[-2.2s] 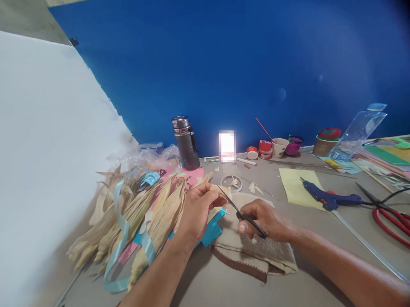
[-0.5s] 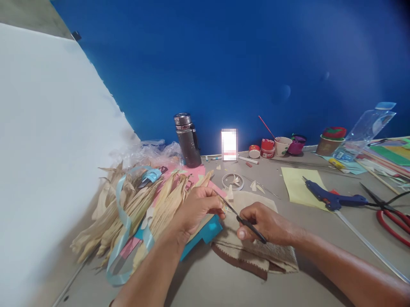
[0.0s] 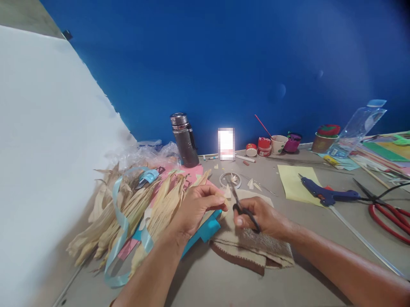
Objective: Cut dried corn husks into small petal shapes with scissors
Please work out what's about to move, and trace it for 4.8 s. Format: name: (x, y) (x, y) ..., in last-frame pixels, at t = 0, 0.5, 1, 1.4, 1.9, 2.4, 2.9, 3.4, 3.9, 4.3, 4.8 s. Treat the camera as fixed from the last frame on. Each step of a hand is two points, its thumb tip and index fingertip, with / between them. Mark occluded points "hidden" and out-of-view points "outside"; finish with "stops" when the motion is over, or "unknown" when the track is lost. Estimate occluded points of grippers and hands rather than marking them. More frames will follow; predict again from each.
black-handled scissors: (240, 207) (253, 190) (259, 182) (253, 187) (255, 184) (253, 187) (238, 204) (238, 206) (238, 205) (258, 187) (261, 190)
small corn husk petal piece: (227, 195) (234, 197) (237, 197) (239, 199) (237, 197) (240, 200) (227, 191) (226, 189) (225, 187) (240, 201) (243, 208)
left hand: (225, 200)/(222, 202) (234, 196)/(235, 200) (237, 203)/(237, 195) (236, 202)/(232, 208) (237, 197)/(231, 205) (246, 205)/(237, 209) (228, 189)/(223, 197) (228, 189)/(224, 197) (228, 190)/(225, 198) (243, 206)/(236, 211) (246, 207)/(245, 217)
right hand: (234, 223)/(242, 225) (241, 204)/(241, 203) (250, 192)/(251, 195) (248, 201)/(247, 202) (244, 195)/(244, 195) (242, 195)/(243, 194) (232, 210)/(241, 227) (231, 213)/(246, 231) (231, 212)/(244, 227) (244, 198)/(243, 192) (245, 201)/(245, 197)

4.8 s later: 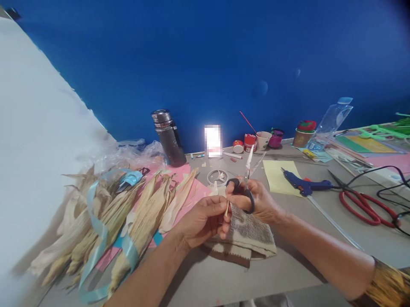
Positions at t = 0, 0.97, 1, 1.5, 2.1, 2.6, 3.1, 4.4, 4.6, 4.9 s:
black-handled scissors: (244, 187) (222, 205) (222, 205) (222, 205) (223, 206) (225, 203) (240, 183) (237, 178) (232, 193) (231, 205)
small corn husk petal piece: (227, 206) (209, 186) (209, 186) (210, 187) (209, 187) (210, 188) (218, 194) (218, 190) (216, 187) (223, 197)
left hand: (229, 204)/(230, 214) (211, 189)/(208, 196) (211, 189)/(208, 196) (211, 190)/(206, 196) (210, 190)/(206, 196) (211, 190)/(206, 196) (224, 199)/(220, 203) (223, 194)/(217, 199) (219, 193)/(214, 198) (226, 203)/(221, 206)
right hand: (229, 198)/(229, 194) (217, 214)/(229, 229) (217, 214)/(229, 229) (216, 217)/(231, 229) (217, 216)/(231, 231) (217, 214)/(232, 228) (228, 194)/(225, 187) (230, 189)/(235, 188) (226, 202)/(240, 203) (225, 215)/(234, 215)

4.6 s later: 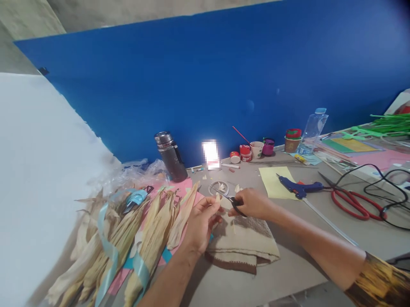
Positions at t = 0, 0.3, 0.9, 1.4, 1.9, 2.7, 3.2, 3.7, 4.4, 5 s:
black-handled scissors: (233, 202) (234, 214) (235, 218) (258, 206) (262, 209) (269, 216) stops
small corn husk petal piece: (218, 198) (225, 207) (225, 206) (204, 191) (223, 187) (232, 203) (233, 201) (234, 199) (226, 196) (219, 194)
left hand: (221, 204)/(216, 208) (228, 212)/(223, 216) (226, 213)/(221, 218) (209, 195)/(204, 200) (225, 191)/(221, 198) (234, 205)/(231, 213) (235, 206)/(233, 215) (229, 202)/(228, 205) (216, 188)/(219, 190) (222, 197)/(219, 202)
right hand: (229, 212)/(242, 211) (228, 224)/(237, 223) (234, 229)/(228, 223) (268, 215)/(273, 217) unknown

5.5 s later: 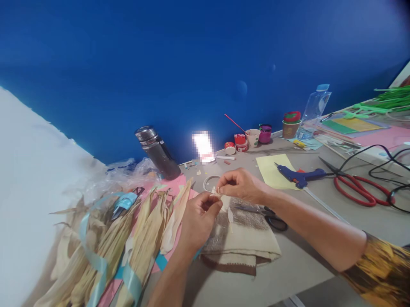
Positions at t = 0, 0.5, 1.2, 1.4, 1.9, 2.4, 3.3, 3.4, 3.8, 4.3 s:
small corn husk petal piece: (218, 197) (219, 197) (220, 196) (220, 195) (220, 194) (221, 196) (219, 196) (218, 196) (189, 186) hidden
small corn husk flower: (217, 191) (218, 190) (219, 190) (222, 186) (222, 187) (223, 189) (224, 187) (224, 187) (220, 179) (213, 183)
left hand: (220, 203)/(220, 206) (220, 202)/(221, 207) (222, 201)/(221, 207) (223, 201)/(222, 206) (222, 199)/(221, 205) (226, 202)/(222, 207) (220, 204)/(220, 210) (221, 204)/(220, 211) (190, 190)/(192, 196) unknown
right hand: (222, 191)/(219, 195) (225, 194)/(223, 196) (225, 192)/(225, 195) (225, 187)/(225, 191) (225, 186)/(225, 189) (224, 186)/(225, 191) (225, 186)/(225, 188) (225, 186)/(225, 188) (220, 178)/(223, 182) (226, 179)/(226, 182)

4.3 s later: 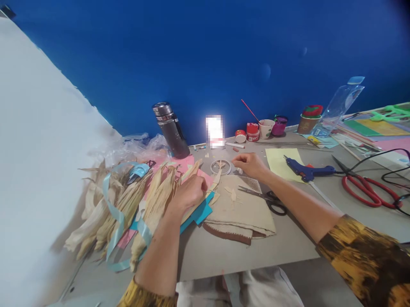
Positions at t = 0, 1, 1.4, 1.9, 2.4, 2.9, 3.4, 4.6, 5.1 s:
small corn husk petal piece: hidden hidden hidden (217, 177) (220, 177) (218, 175) (220, 170) (212, 170) (182, 156)
right hand: (234, 163)/(233, 166) (221, 195)/(223, 198) (220, 194)/(224, 197) (222, 179)/(223, 183) (222, 176)/(224, 182) (221, 177)/(224, 184) (221, 177)/(224, 184) (226, 165)/(229, 175) (217, 193)/(221, 195)

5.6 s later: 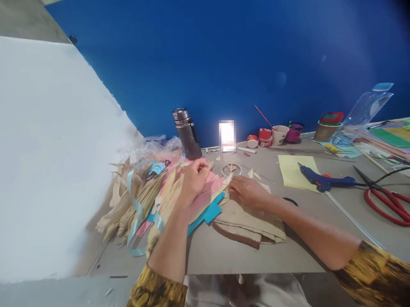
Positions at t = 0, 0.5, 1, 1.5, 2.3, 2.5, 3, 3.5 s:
long dried corn husk: (193, 186) (193, 186) (193, 186) (193, 186) (204, 173) (224, 185) (221, 221) (218, 216)
left hand: (206, 171)/(210, 169) (212, 213)/(214, 213) (165, 204)/(165, 201) (174, 201)/(174, 199) (196, 193)/(192, 200) (215, 204)/(210, 211) (227, 177)/(226, 185) (225, 180)/(223, 185)
right hand: (230, 189)/(233, 193) (232, 190)/(232, 193) (232, 190)/(232, 194) (235, 184)/(234, 188) (231, 184)/(232, 189) (230, 182)/(231, 185) (227, 197)/(234, 198) (227, 181)/(235, 184)

